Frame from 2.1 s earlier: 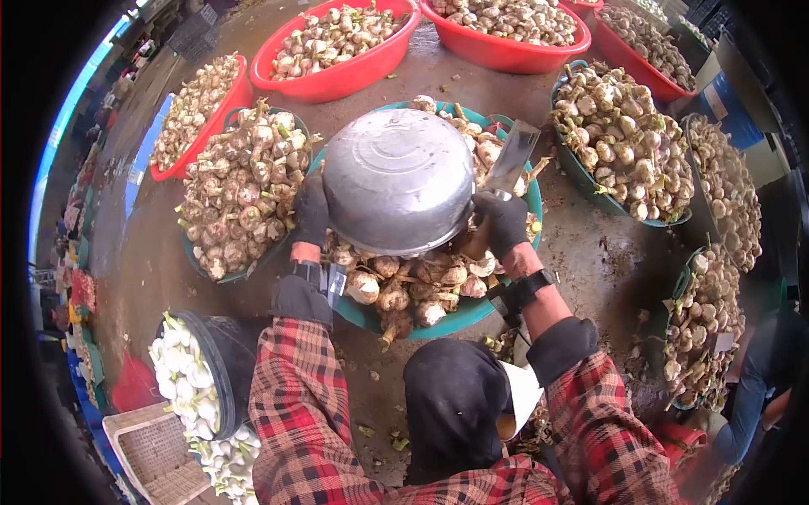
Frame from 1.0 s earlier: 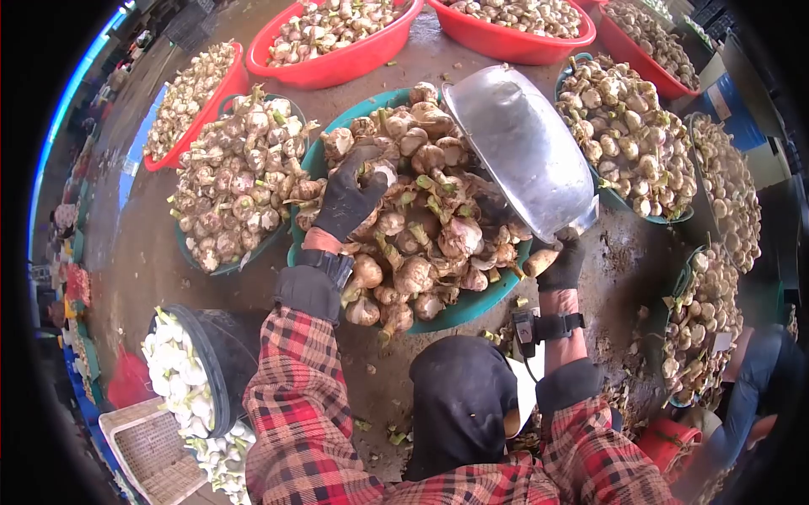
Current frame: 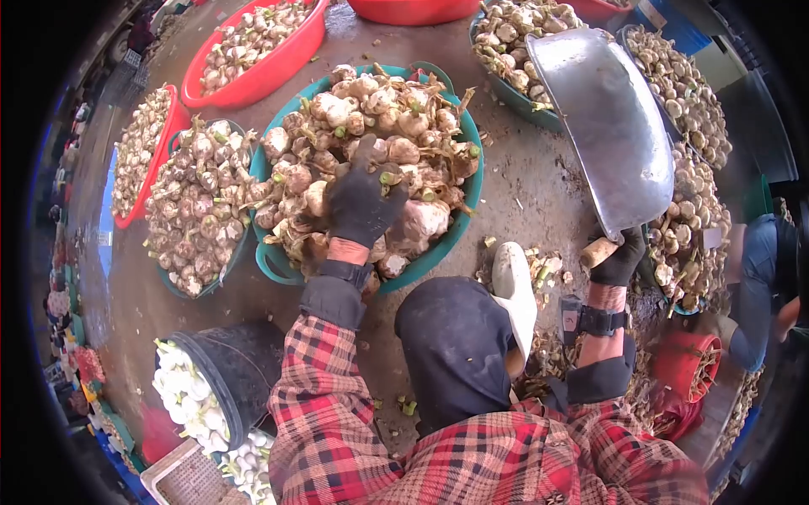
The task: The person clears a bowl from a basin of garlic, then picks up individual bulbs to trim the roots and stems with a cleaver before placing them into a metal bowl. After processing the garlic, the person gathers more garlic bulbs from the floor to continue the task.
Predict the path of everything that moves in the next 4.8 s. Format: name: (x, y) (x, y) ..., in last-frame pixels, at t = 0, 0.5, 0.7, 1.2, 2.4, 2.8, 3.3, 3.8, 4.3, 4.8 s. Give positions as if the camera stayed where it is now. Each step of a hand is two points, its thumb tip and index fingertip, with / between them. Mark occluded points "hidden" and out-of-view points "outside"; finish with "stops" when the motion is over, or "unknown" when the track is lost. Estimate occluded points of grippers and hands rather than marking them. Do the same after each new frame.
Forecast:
metal bowl: (604, 130) (600, 174) (635, 203) (683, 281) (587, 493) (544, 434) (553, 426) (555, 423) (555, 423) (562, 434)
cleaver with wooden handle: (599, 250) (668, 246) (703, 264) (738, 357) (661, 503) (593, 394) (637, 430) hidden outside (590, 487)
left hand: (397, 188)/(390, 171) (356, 151)/(332, 143) (370, 171)/(338, 135) (558, 212)/(566, 195) (614, 236)/(612, 223) (605, 246)/(604, 237) (679, 287)/(691, 269) (727, 430)/(738, 429) (630, 467)/(641, 461) (581, 424)/(582, 418)
right hand: (625, 223)/(617, 213) (661, 248)/(652, 228) (685, 283)/(682, 261) (719, 354)/(722, 349) outside (587, 417)/(589, 416) (621, 449)/(630, 449) unknown

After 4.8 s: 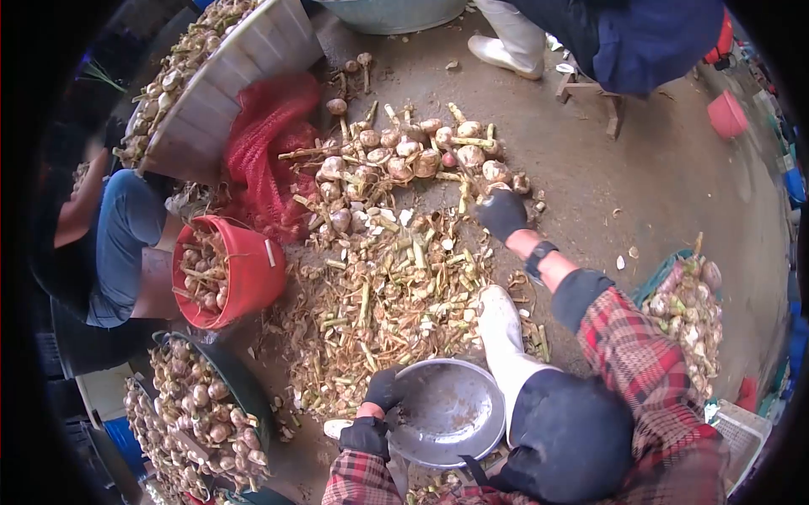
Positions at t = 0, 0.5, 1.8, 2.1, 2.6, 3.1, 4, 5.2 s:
cleaver with wooden handle: (475, 192) (461, 193) (429, 319) (441, 284) (467, 266) (462, 270) (451, 232) (419, 323)
garlic bulb: hidden (440, 193) (417, 309) (415, 313) (389, 302) (415, 303) (471, 412) (471, 412)
garlic bulb: hidden hidden (457, 238) (457, 238) (457, 238) (457, 238) (435, 271) (414, 316)
left hand: (412, 382)/(408, 372) (402, 294)/(388, 281) (441, 320)/(435, 313) (440, 311)/(421, 282) (413, 288)/(395, 271) (407, 295)/(417, 283) (454, 275)/(426, 250) (440, 331)/(419, 308)
right hand: (473, 208)/(489, 205) (451, 235)/(456, 237) (461, 312)/(460, 291) (470, 292)/(474, 282) (479, 280)/(487, 277) (469, 285)/(476, 285) (448, 263)/(449, 276) (456, 311)/(450, 294)

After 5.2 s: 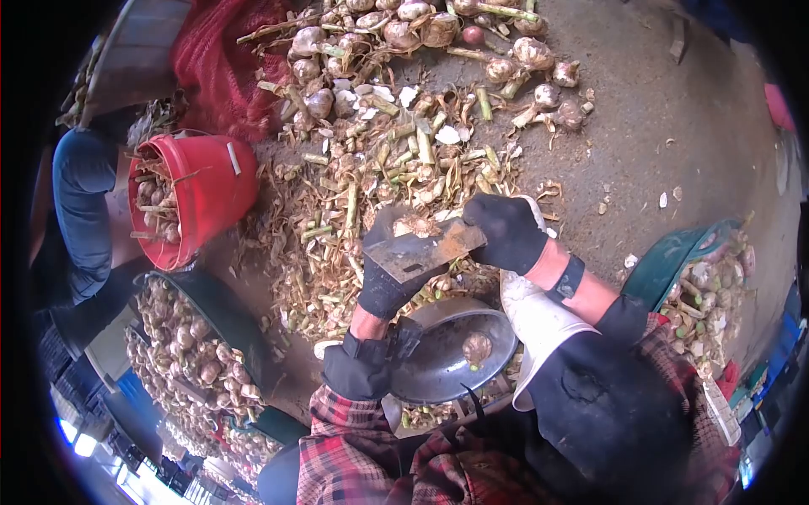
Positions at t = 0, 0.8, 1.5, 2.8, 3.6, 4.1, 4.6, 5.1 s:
cleaver with wooden handle: (421, 251) (478, 189) (489, 177) (272, 0) (262, 7) (255, 2) outside (361, 86)
garlic bulb: (415, 229) (451, 353) stops
bunch of untrimmed garlic bulbs: (404, 25) (404, 25) (404, 25) (404, 25) (404, 25) (404, 25) (463, 61) (444, 148)
left hand: (450, 264)/(422, 227) (307, 134)/(273, 121) (328, 18)/(313, 3) (269, 48)/(256, 52) (263, 47)/(253, 45) (260, 39)/(252, 39) (405, 3)/outside (350, 152)/(343, 125)
right hand: (473, 237)/(468, 213) (487, 215)/(495, 213) (492, 193)/(503, 191) outside outside (382, 96)/(387, 96) (443, 13)/(445, 3) (560, 58)/(572, 40)

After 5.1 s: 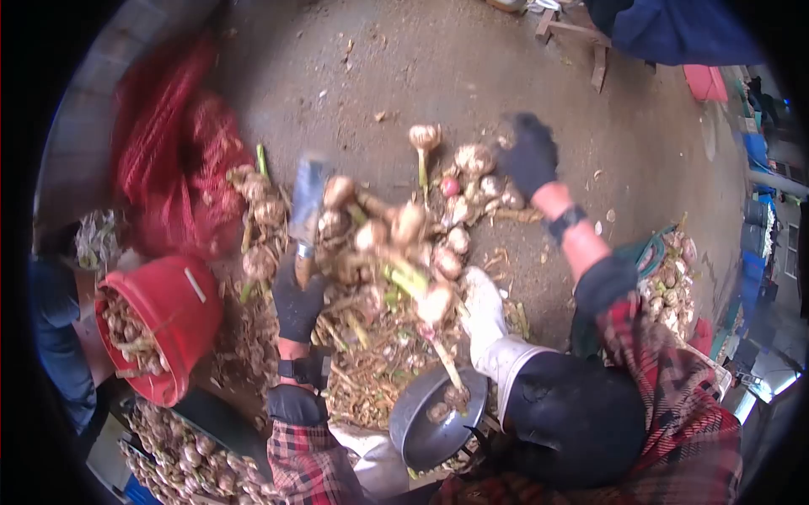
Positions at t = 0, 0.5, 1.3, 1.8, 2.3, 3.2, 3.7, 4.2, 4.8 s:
cleaver with wooden handle: (308, 205) (349, 288) (512, 231) (443, 343) (423, 375) (407, 390) (426, 304) (422, 325) (424, 300)
large garlic bulb with green stem: hidden hidden (423, 198) (413, 262) (401, 317) (391, 339) (324, 359) (446, 403) (461, 400)
left hand: (315, 277)/(299, 247) (391, 365)/(383, 353) (454, 233)/(442, 198) (437, 318)/(424, 289) (454, 375)/(433, 343) (446, 379)/(393, 351) (345, 401)/(335, 361) (466, 424)/(456, 398) (339, 302)/(313, 292)
right hand: (494, 142)/(504, 118) (460, 334)/(450, 306) (511, 279)/(514, 271) (492, 340)/(505, 322) (461, 360)/(471, 336) (457, 371)/(453, 355) (452, 335)/(458, 332) (446, 340)/(452, 331) (450, 327)/(454, 319)

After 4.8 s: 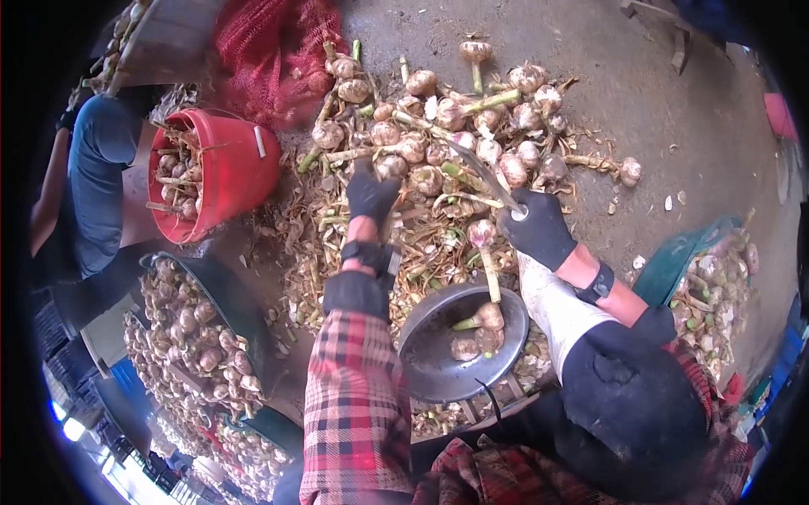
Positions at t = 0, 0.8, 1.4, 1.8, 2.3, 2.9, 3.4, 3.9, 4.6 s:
cleaver with wooden handle: (483, 177) (427, 241) (479, 156) (478, 196) (476, 196) (422, 225) (468, 193) (465, 173) (454, 277)
garlic bulb: (391, 167) (433, 201) (351, 196) (444, 256) (476, 307) stops
garlic bulb: hidden (364, 167) (364, 167) (364, 167) (360, 164) (437, 194) (456, 233) (390, 208) (451, 305)
left hand: (395, 176)/(373, 163) (465, 223)/(412, 182) (372, 195)/(368, 177) (435, 269)/(454, 246) (374, 162)/(346, 168) (463, 224)/(429, 180) (480, 236)/(469, 211) (384, 196)/(379, 190) (458, 282)/(452, 255)
right hand: (504, 213)/(510, 209) (493, 240)/(491, 209) (497, 201)/(502, 200) (498, 214)/(506, 218) (496, 222)/(504, 216) (484, 237)/(487, 208) (503, 219)/(508, 203) (486, 211)/(495, 212) (492, 274)/(493, 241)

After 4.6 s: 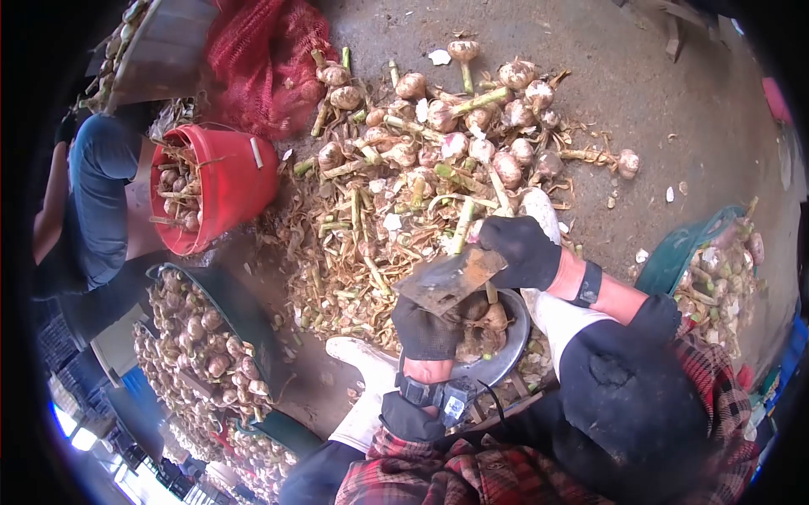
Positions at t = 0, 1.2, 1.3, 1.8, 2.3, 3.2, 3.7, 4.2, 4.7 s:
cleaver with wooden handle: (447, 279) (472, 200) (474, 199) (433, 233) (468, 204) (484, 209) (494, 179) (497, 182) (426, 230)
garlic bulb: (445, 307) (511, 342) (511, 342) (511, 342) (511, 342) (511, 342) (511, 342) hidden hidden
garlic bulb: hidden (420, 187) (422, 188) (434, 203) (454, 239) (468, 311) (516, 324) stops
purple-streaked garlic bulb: (478, 233) (478, 233) (478, 233) (478, 233) (478, 233) (478, 233) (483, 231) (408, 194) (425, 187)
left hand: (450, 284)/(444, 258) (434, 189)/(413, 188) (430, 192)/(410, 185) (471, 224)/(427, 184) (486, 250)/(482, 215) (452, 318)/(502, 273) (494, 247)/(479, 229) (423, 215)/(390, 169) (466, 213)/(409, 166)
right hand: (486, 275)/(484, 243) (503, 224)/(511, 223) (503, 226)/(512, 223) (490, 237)/(496, 215) (503, 229)/(508, 213) (503, 224)/(511, 219) (511, 214)/(517, 211) (506, 212)/(516, 217) (490, 237)/(496, 204)

